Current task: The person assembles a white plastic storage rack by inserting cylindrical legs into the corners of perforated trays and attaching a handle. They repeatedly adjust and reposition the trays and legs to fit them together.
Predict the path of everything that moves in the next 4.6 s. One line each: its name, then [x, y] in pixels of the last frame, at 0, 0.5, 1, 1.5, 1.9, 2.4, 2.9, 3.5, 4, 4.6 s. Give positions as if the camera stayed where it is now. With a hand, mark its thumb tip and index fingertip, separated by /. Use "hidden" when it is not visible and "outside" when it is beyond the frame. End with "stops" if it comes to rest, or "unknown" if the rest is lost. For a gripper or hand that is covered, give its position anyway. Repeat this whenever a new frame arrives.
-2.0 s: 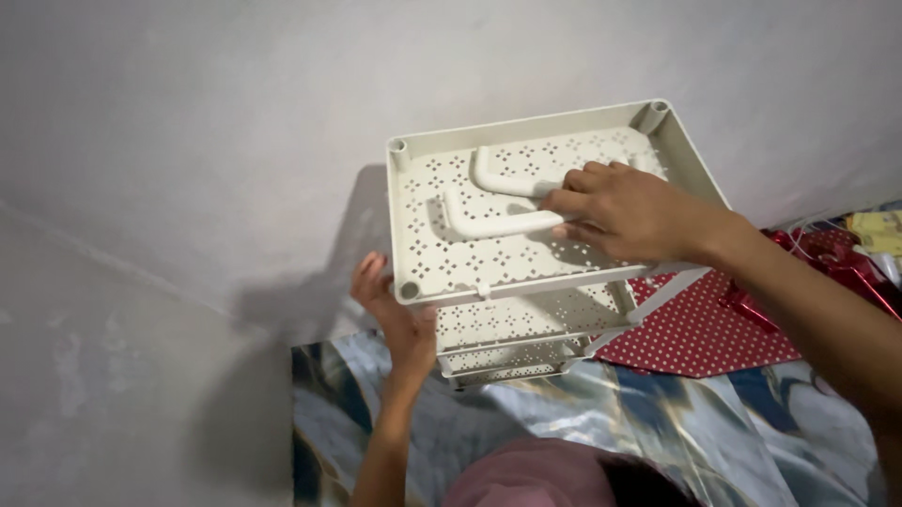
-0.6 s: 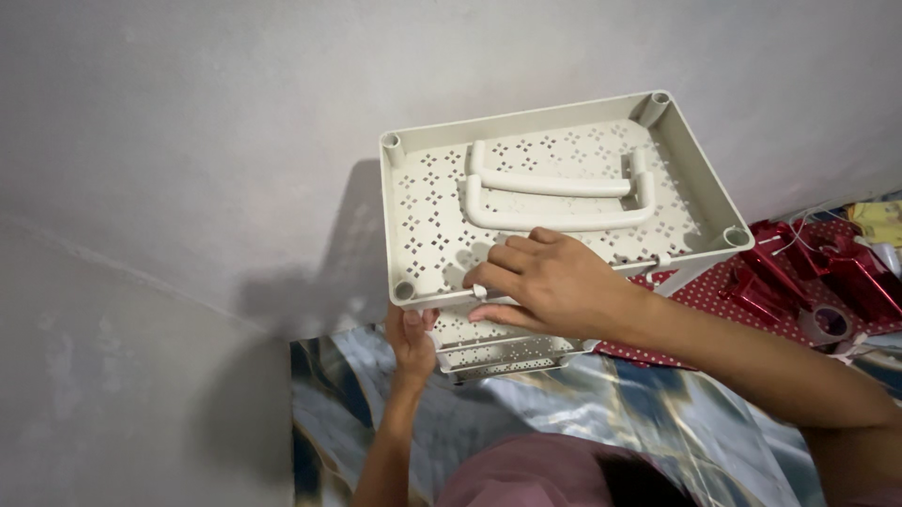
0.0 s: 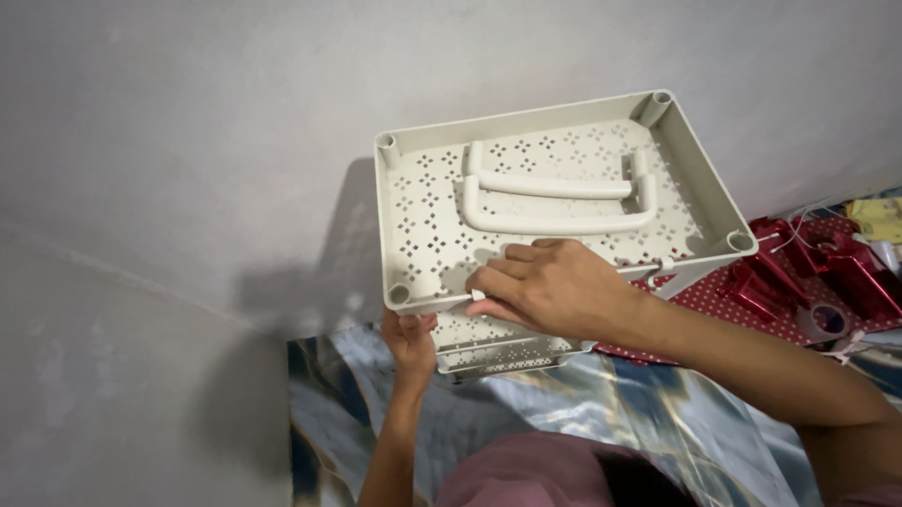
white perforated tray: [552, 204] [555, 213] [562, 220] [575, 217] [561, 231] [552, 266] [491, 265] [543, 273] [523, 234] [509, 250]
white perforated tray: [472, 331] [472, 331] [472, 331] [472, 331] [533, 335] hidden hidden hidden hidden [556, 307]
white plastic storage rack: [507, 358] [507, 358] [507, 358] [507, 358] [499, 356] [526, 378] [551, 397] hidden hidden [580, 343]
white U-shaped handle: [560, 225] [560, 225] [560, 225] [560, 225] [571, 252] [531, 283] [457, 269] [502, 269] [494, 207] [493, 219]
white U-shaped handle: [552, 187] [552, 187] [552, 187] [552, 187] [566, 214] [556, 251] [494, 252] [549, 272] [523, 237] [514, 255]
left hand: [408, 321]/[420, 296] [442, 340]/[405, 299] [704, 300]/[716, 263] [709, 285]/[721, 262] [701, 334]/[698, 311] [594, 392]/[591, 391] [465, 358]/[452, 360] [464, 370]/[449, 355] [408, 227]/[425, 218] [590, 346]/[548, 306]
right hand: [472, 314]/[493, 285] [577, 288]/[582, 250] [756, 276]/[717, 254] [751, 274]/[703, 264] [722, 211]/[707, 190] [719, 271]/[677, 265] [636, 345]/[601, 322] [689, 295]/[622, 287] [586, 307]/[549, 283] [642, 261]/[605, 271]

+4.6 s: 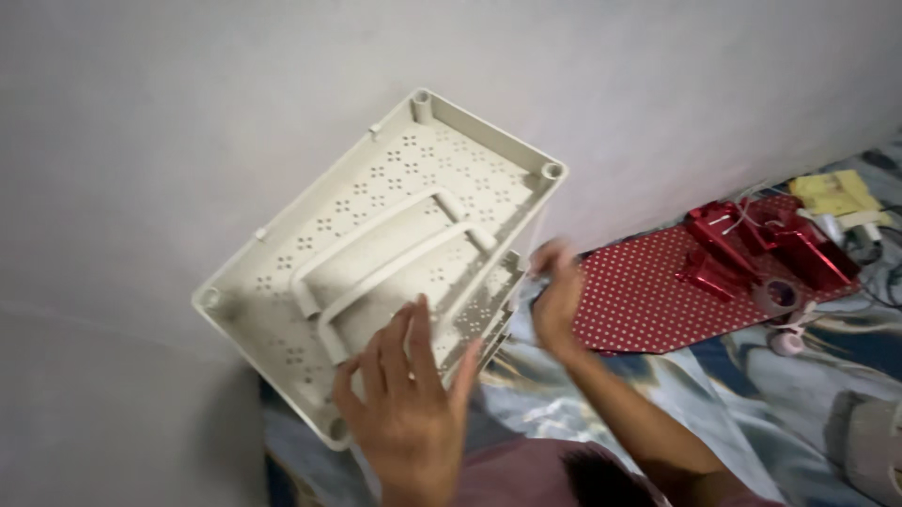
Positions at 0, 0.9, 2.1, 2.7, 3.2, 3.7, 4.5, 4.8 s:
white perforated tray: [381, 261] [419, 207] [586, 135] [711, 239] [640, 328] [630, 327] [606, 325] [606, 325]
white perforated tray: [486, 303] [453, 303] stops
white plastic storage rack: [493, 338] [481, 386] stops
white U-shaped handle: [361, 232] [407, 182] [575, 113] [713, 214] [647, 315] [642, 319] [611, 314] [611, 314]
white U-shaped handle: [395, 263] [409, 227] [563, 163] [675, 231] [623, 317] stops
white cylindrical leg: hidden [559, 291] [600, 298] [600, 298] [600, 298] [600, 298] [600, 298] [623, 294]
left hand: [471, 345]/[421, 312] [442, 288]/[424, 281] [589, 248]/[592, 229] [558, 361]/[558, 363] [592, 428]/[607, 416] [602, 414]/[621, 392] [612, 401]/[617, 381] [560, 337]/[541, 286]
right hand: [558, 250]/[530, 263] [605, 249]/[573, 257] [797, 201]/[754, 193] [768, 339]/[779, 310] [671, 377]/[662, 368] [640, 378]/[658, 370] [659, 342]/[656, 325] [583, 313]/[599, 295]

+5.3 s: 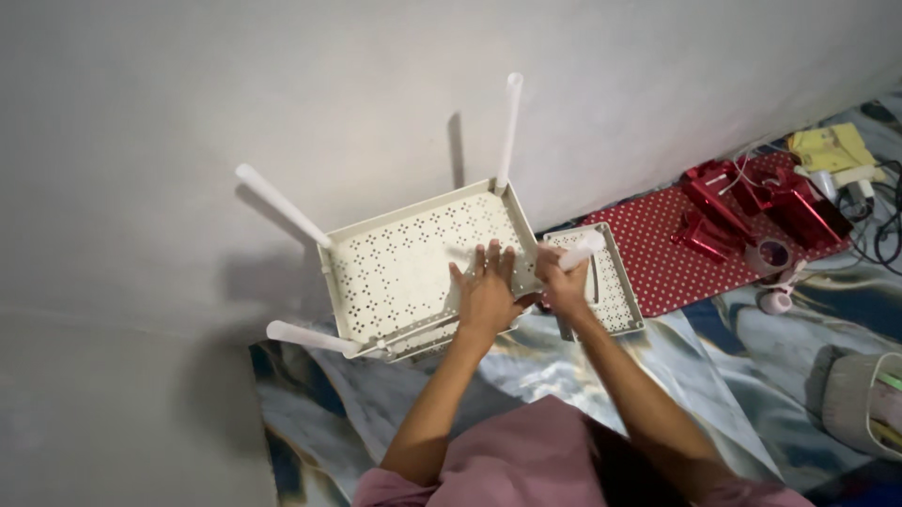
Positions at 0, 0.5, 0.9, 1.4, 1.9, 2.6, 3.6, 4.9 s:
white cylindrical leg: [575, 255] [576, 246] [625, 238] [414, 231] [405, 227] stops
white cylindrical leg: [509, 131] [509, 131] [509, 131] [509, 131] [509, 131] [515, 121] [511, 109] [365, 242]
left hand: [537, 300]/[507, 248] [525, 295]/[505, 244] [531, 298]/[506, 243] [453, 254]/[442, 244] [466, 267]/[445, 231] [482, 273]/[454, 231] [482, 274]/[453, 232] [466, 273]/[449, 238]
right hand: [544, 256]/[546, 275] [550, 249]/[544, 259] [548, 257]/[559, 272] [454, 231]/[445, 216] [493, 162]/[522, 153] [495, 130]/[504, 160] [495, 151]/[515, 159] [422, 232]/[417, 221]

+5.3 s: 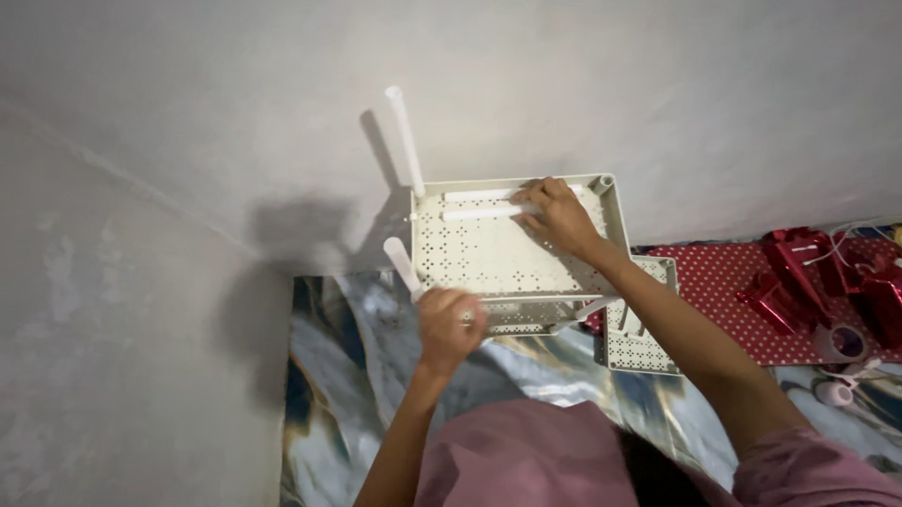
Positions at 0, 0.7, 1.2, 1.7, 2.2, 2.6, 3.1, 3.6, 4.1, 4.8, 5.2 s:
white cylindrical leg: [505, 211] [515, 231] stops
white cylindrical leg: [403, 266] [417, 270] [418, 265] [458, 196] [500, 255] [509, 228] [524, 244] stops
white cylindrical leg: [406, 141] [406, 141] [406, 141] [406, 141] [406, 141] [406, 141] [414, 148] [413, 137] [419, 136] [485, 192] [506, 210]
left hand: [482, 299]/[468, 291] [415, 278]/[404, 284] [431, 275]/[420, 268] [432, 295]/[428, 289] [476, 284]/[471, 275] [483, 249]/[473, 230] [435, 205]/[416, 181] [423, 198]/[417, 174] [432, 199]/[424, 185] stops
right hand: [517, 220]/[510, 200] [397, 274]/[410, 286] [396, 274]/[406, 290] [419, 233]/[427, 247] [518, 262]/[506, 246] [518, 239]/[512, 219] [413, 177]/[426, 158] [392, 156]/[410, 169] [397, 150]/[406, 175] [502, 198]/[497, 185] [522, 219]/[512, 202]

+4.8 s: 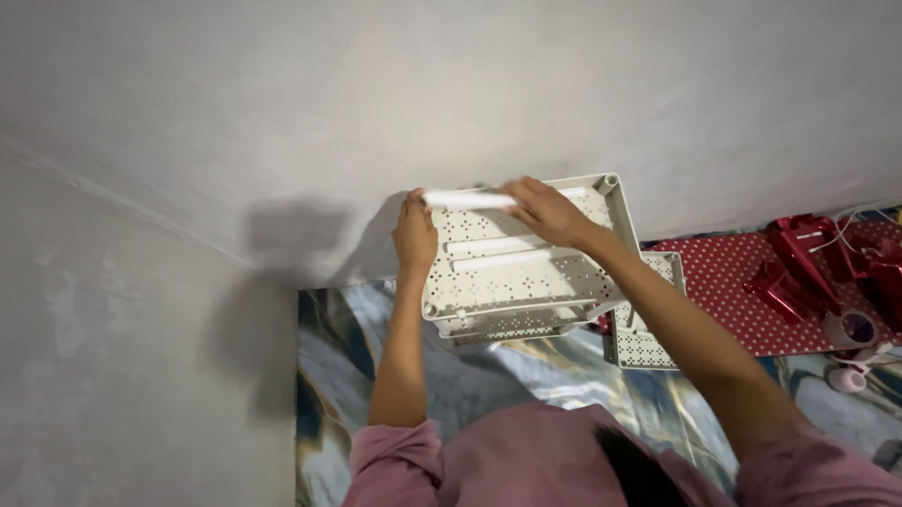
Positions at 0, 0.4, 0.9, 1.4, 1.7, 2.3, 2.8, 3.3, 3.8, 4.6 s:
white cylindrical leg: [483, 201] [506, 218] [515, 230] stops
left hand: [428, 210]/[425, 193] [430, 208]/[425, 194] [409, 243]/[395, 232] [427, 330]/[434, 311] [446, 327]/[459, 322] [445, 320]/[455, 321] [580, 350]/[588, 329] [616, 302]/[625, 291] [630, 300]/[630, 293] [621, 301]/[628, 289]
right hand: [502, 208]/[496, 195] [523, 227]/[511, 210] [512, 244]/[502, 228] [435, 338]/[417, 308] [443, 333]/[432, 316] [439, 335]/[426, 307] [684, 292]/[686, 274] [636, 297]/[622, 277] [633, 294]/[616, 286] [635, 293]/[608, 282]

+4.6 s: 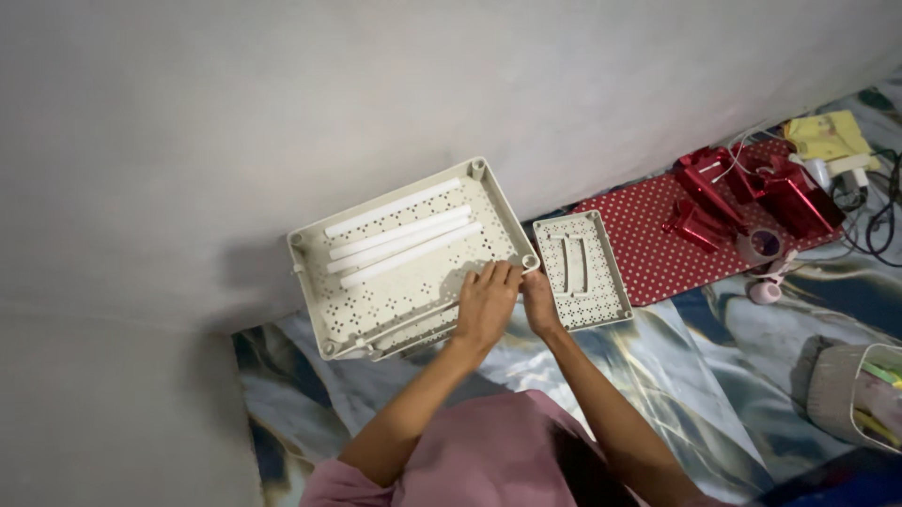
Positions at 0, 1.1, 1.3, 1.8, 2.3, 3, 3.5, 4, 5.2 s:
white perforated tray: [411, 258] [419, 288] [416, 278] [390, 277] [413, 266] [438, 277] [392, 248] [405, 239] [388, 243]
white plastic storage rack: [417, 335] [415, 315] [411, 315] hidden hidden [433, 322] [428, 335] [422, 336] [395, 332]
white cylindrical leg: [393, 207] [455, 243] [466, 244] [441, 265] [455, 257] [472, 285] [428, 278] [416, 264] [379, 304]
white cylindrical leg: [400, 244] [428, 273] [429, 264] [425, 267] [426, 256] [451, 273] [420, 269] [413, 256] [398, 266]
white cylindrical leg: [410, 255] [422, 281] [417, 277] [382, 276] [413, 265] [427, 273] [412, 261] [409, 248] [392, 242]
white cylindrical leg: [399, 232] [435, 265] [440, 260] [410, 264] [440, 258] [461, 282] [424, 274] [414, 262] [400, 256]
left hand: [509, 286]/[513, 273] [427, 396]/[442, 393] [391, 384]/[404, 382] [459, 402]/[461, 367] [490, 361]/[499, 343] [441, 401]/[462, 395] [323, 364]/[339, 350] [358, 329]/[347, 306] [457, 291]/[472, 280]
right hand: [533, 270]/[510, 263] [547, 280]/[524, 289] [538, 320]/[517, 312] [481, 365]/[471, 348] [497, 353]/[486, 357] [515, 258]/[522, 237] [496, 235]/[495, 221] [507, 269]/[502, 250] [502, 258]/[486, 260]

